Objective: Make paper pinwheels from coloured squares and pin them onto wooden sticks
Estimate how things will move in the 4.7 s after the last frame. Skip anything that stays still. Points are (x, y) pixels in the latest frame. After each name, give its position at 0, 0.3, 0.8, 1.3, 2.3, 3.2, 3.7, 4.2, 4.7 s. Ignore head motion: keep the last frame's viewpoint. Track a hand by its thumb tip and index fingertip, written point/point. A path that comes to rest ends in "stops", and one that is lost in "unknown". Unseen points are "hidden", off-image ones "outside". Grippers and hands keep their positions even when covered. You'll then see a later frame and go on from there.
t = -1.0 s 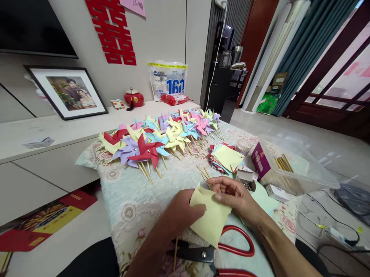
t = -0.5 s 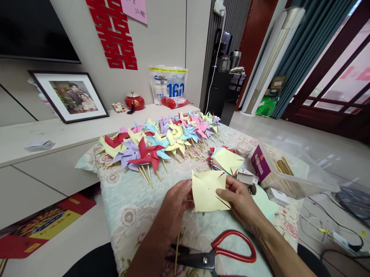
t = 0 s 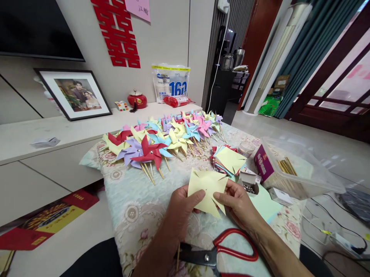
yellow paper pinwheel: (206, 192) (202, 189) (198, 186) (201, 186) (205, 191) (210, 206) (214, 203) (214, 195) (209, 198)
left hand: (207, 190)/(208, 189) (201, 188)/(200, 187) (197, 185)/(197, 184) (203, 190)/(203, 194) (207, 197)/(208, 203) (203, 213)/(207, 216) (211, 206)/(209, 205) (219, 201)/(217, 185) (211, 198)/(210, 188)
right hand: (213, 194)/(210, 184) (218, 188)/(212, 180) (218, 197)/(210, 195) (211, 200)/(209, 205) (211, 198)/(218, 206) (215, 212)/(207, 179) (214, 208)/(209, 177) (216, 195)/(216, 173) (217, 195)/(213, 178)

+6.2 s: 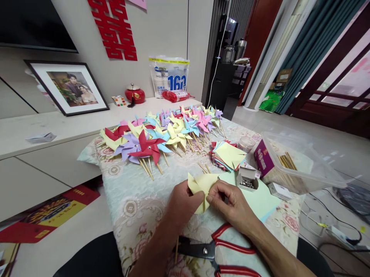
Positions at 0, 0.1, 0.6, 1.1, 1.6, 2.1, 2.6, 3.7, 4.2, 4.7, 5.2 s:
yellow paper pinwheel: (203, 189) (204, 189) (204, 191) (204, 191) (210, 208) (212, 206) (218, 190) (198, 187) (202, 191) (203, 192) (204, 193)
left hand: (204, 195)/(205, 190) (205, 195)/(206, 190) (206, 196)/(205, 193) (203, 198)/(205, 195) (202, 212)/(208, 210) (204, 212)/(205, 211) (217, 196)/(210, 187) (202, 188)/(201, 181) (206, 194)/(206, 190) (206, 195)/(205, 192) (207, 197)/(207, 194)
right hand: (208, 195)/(214, 204) (208, 195)/(214, 204) (209, 194)/(216, 202) (207, 196)/(214, 204) (212, 207)/(205, 176) (214, 211)/(202, 179) (219, 188)/(221, 166) (215, 197)/(204, 197) (208, 197)/(212, 205) (208, 196)/(214, 204) (210, 197)/(216, 204)

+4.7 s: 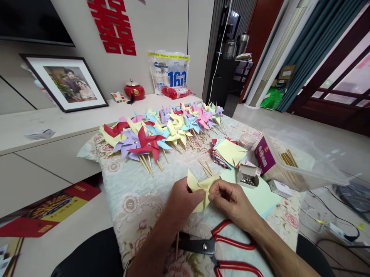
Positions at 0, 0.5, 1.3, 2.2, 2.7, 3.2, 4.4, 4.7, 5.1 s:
yellow paper pinwheel: (203, 189) (204, 190) (204, 191) (203, 199) (206, 190) (206, 184) (195, 185) (196, 186) (200, 187)
left hand: (205, 192)/(205, 189) (206, 194)/(207, 191) (203, 195)/(204, 192) (197, 205)/(195, 205) (203, 195)/(199, 177) (214, 190)/(213, 183) (199, 186)/(202, 178) (200, 187)/(204, 178) (202, 190)/(204, 185)
right hand: (208, 193)/(213, 201) (210, 195)/(216, 201) (213, 187)/(216, 193) (214, 206)/(197, 170) (212, 191)/(208, 158) (208, 186)/(212, 158) (210, 195)/(204, 197) (208, 196)/(203, 196) (211, 192)/(210, 199)

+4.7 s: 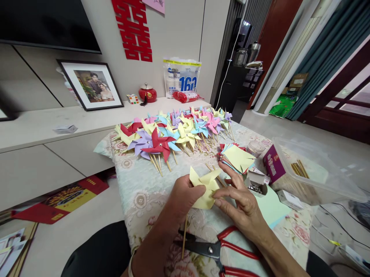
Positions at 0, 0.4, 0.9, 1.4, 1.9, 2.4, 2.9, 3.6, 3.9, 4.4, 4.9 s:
yellow paper pinwheel: (205, 188) (209, 189) (210, 189) (211, 188) (211, 189) (195, 175) (199, 177) (210, 185) stops
left hand: (209, 189)/(213, 181) (211, 193)/(212, 188) (215, 193)/(215, 188) (213, 193)/(214, 188) (214, 194)/(214, 189) (198, 177)/(198, 173) (201, 179)/(199, 177) (214, 189)/(214, 183) (217, 191)/(216, 188) (218, 191)/(215, 189) (217, 192)/(215, 192)
right hand: (216, 199)/(212, 198) (220, 195)/(218, 202) (222, 194)/(221, 200) (222, 194)/(221, 200) (222, 194)/(221, 200) (220, 190)/(219, 196) (213, 205)/(213, 215) (224, 191)/(222, 197) stops

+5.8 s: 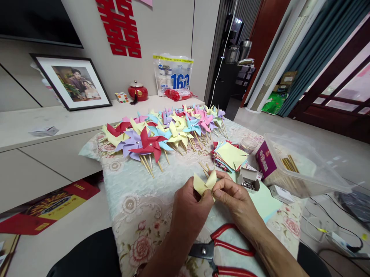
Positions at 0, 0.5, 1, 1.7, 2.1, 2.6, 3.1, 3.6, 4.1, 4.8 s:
yellow paper pinwheel: (205, 185) (205, 186) (204, 185) (205, 186) (206, 186) (206, 187) (209, 187) (209, 188) (210, 192) (223, 194)
left hand: (208, 192)/(206, 194) (209, 193)/(207, 192) (208, 193)/(207, 191) (210, 191)/(208, 186) (209, 192)/(207, 188) (209, 193)/(206, 190) (214, 193)/(211, 187) (216, 193)/(213, 184) (214, 199)/(216, 191) (176, 202)/(179, 203)
right hand: (214, 188)/(214, 196) (214, 190)/(215, 197) (213, 188)/(213, 195) (214, 189)/(214, 196) (212, 189)/(212, 192) (212, 188)/(216, 191) (214, 188)/(218, 174) (212, 189)/(213, 175) (211, 197)/(209, 195) (227, 194)/(224, 188)

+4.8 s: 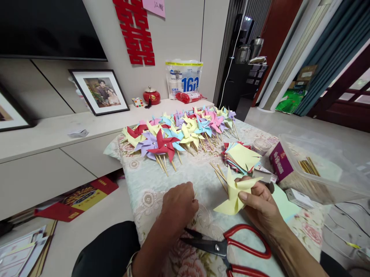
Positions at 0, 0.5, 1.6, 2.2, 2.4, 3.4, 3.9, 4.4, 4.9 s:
yellow paper pinwheel: (235, 193) (233, 209) (245, 206) (246, 206) (246, 206) (247, 207) (250, 208) (252, 211) (253, 212)
wooden stick: hidden hidden (233, 193) (233, 194) (233, 194) (235, 195) (236, 197) (237, 199) (238, 199)
left hand: (190, 199)/(192, 200) (207, 191)/(206, 192) (232, 196)/(231, 199) (230, 196)/(232, 201) (230, 195)/(232, 201) (226, 196)/(233, 203) (227, 198)/(232, 208) (229, 200)/(234, 211) (230, 202)/(235, 213)
right hand: (240, 193)/(236, 188) (232, 206)/(233, 205) (240, 198)/(238, 202) (240, 198)/(237, 202) (239, 199)/(235, 202) (243, 200)/(239, 203) (243, 202)/(241, 205) (243, 204)/(244, 207) (242, 205)/(247, 208)

